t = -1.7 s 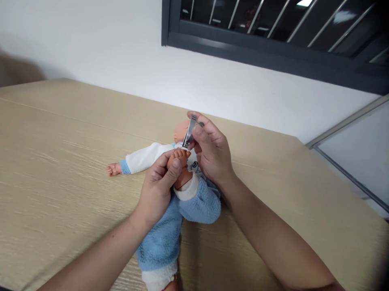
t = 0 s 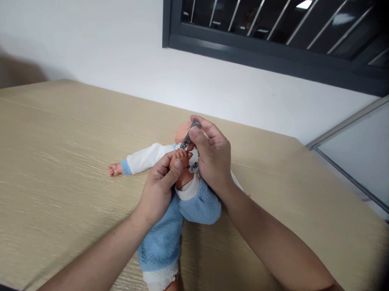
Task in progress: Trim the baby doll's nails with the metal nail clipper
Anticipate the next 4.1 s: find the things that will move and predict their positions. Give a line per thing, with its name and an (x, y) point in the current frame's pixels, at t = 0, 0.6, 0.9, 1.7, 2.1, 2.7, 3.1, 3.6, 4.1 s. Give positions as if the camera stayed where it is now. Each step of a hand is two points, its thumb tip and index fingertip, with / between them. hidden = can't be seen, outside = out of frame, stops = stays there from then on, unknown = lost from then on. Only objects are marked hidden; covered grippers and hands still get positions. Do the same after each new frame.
left hand: (181, 157)/(190, 153) (182, 157)/(191, 151) (182, 157)/(191, 153) (186, 159)/(194, 154) (186, 158)/(194, 155) (188, 160)/(195, 155) (190, 162)/(197, 158) (195, 165)/(201, 161) (195, 166)/(201, 161)
right hand: (188, 124)/(191, 118) (187, 124)/(187, 119) (188, 124)/(187, 121) (188, 124)/(184, 119) (190, 124)/(185, 117) (190, 127)/(181, 119) (191, 125)/(182, 120) (191, 130)/(177, 125) (193, 127)/(182, 122)

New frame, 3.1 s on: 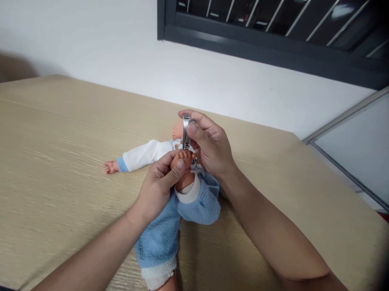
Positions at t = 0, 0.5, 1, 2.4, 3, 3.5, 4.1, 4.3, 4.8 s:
left hand: (186, 157)/(193, 153) (191, 160)/(197, 156) (191, 161)/(197, 156) (185, 156)/(193, 152) (186, 157)/(194, 153) (188, 158)/(195, 155) (191, 160)/(197, 157) (192, 161)/(198, 159) (195, 165)/(201, 160)
right hand: (186, 118)/(177, 114) (186, 123)/(171, 119) (188, 121)/(176, 117) (177, 120)/(178, 116) (180, 118)/(177, 115) (180, 120)/(175, 116) (179, 121)/(172, 121) (180, 121)/(170, 121) (184, 127)/(167, 121)

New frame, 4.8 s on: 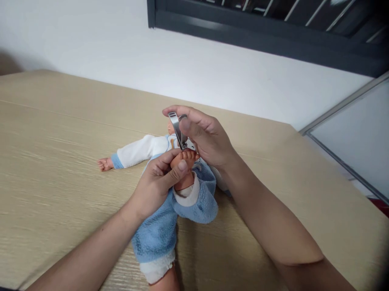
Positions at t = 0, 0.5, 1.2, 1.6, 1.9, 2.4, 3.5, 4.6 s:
metal nail clipper: (178, 131) (176, 134) (177, 130) (182, 123) (176, 125) (176, 127) (178, 125) hidden
left hand: (189, 158)/(196, 153) (191, 159)/(198, 154) (190, 158)/(196, 154) (186, 154)/(193, 149) (186, 148)/(189, 156) (187, 150)/(192, 154) (187, 151)/(193, 149) (187, 157)/(191, 161)
right hand: (176, 118)/(159, 113) (176, 121)/(158, 118) (175, 118)/(161, 113) (178, 106)/(168, 102) (169, 114)/(166, 106) (169, 114)/(165, 108) (171, 111)/(166, 106) unknown

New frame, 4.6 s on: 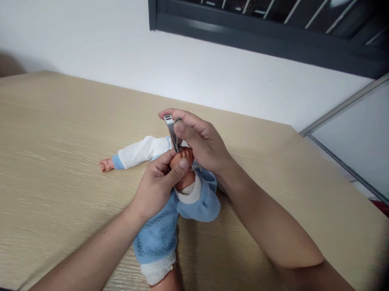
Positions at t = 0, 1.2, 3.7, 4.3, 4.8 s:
baby doll in blue and white outfit: (176, 195) (176, 179) hidden (211, 222) (188, 187)
metal nail clipper: hidden (225, 97) (226, 155) stops
left hand: (188, 158)/(191, 162) (212, 208)/(219, 174) unknown

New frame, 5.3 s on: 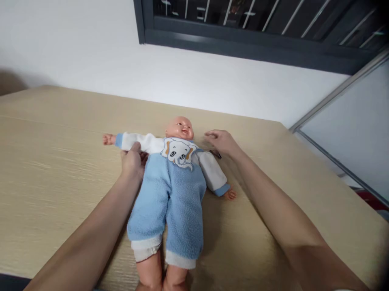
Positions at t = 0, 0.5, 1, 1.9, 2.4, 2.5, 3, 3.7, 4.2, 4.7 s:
baby doll in blue and white outfit: (173, 184) (174, 182) (167, 171) stops
metal nail clipper: (216, 154) (210, 145) (143, 120) (145, 127) (146, 126) (146, 126) (146, 128) (146, 127) (150, 122) (150, 124)
left hand: (143, 142)/(137, 141) (137, 138)/(133, 138) (136, 136)/(146, 142) (141, 136)/(150, 145) (140, 136)/(149, 145) (141, 136)/(149, 145) (140, 136)/(148, 146) (141, 136)/(150, 146) (144, 134)/(151, 143) (147, 134)/(152, 143)
right hand: (204, 137)/(205, 135) (209, 142)/(211, 146) (142, 114)/(142, 116) (143, 129)/(146, 117) (143, 126)/(150, 118) (143, 127)/(150, 118) (143, 127)/(151, 120) (143, 128)/(148, 117) (146, 126)/(154, 114) (149, 127)/(149, 114)

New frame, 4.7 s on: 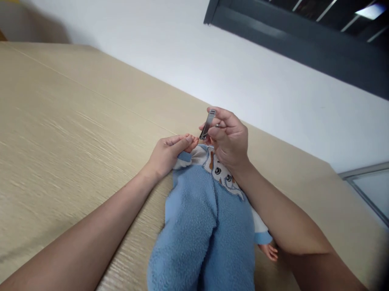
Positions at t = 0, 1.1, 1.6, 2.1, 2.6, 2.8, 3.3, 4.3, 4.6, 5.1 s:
metal nail clipper: (208, 124) (200, 145) (198, 147) (198, 145) (200, 146) (198, 144) (198, 145) (203, 143) (199, 144) (201, 142)
left hand: (197, 135)/(196, 148) (191, 138)/(187, 127) (191, 142)/(188, 128) (191, 141)/(187, 127) (191, 140)/(187, 129) (191, 141)/(188, 128) (192, 141)/(190, 128) (191, 139)/(182, 126) (193, 135)/(193, 132) (192, 141)/(191, 128)
right hand: (206, 128)/(208, 109) (197, 156)/(209, 139) (198, 151)/(205, 139) (198, 151)/(203, 140) (198, 152)/(205, 140) (197, 151)/(204, 139) (196, 151)/(202, 141) (199, 151)/(209, 138) (197, 150)/(204, 140) (198, 150)/(208, 134)

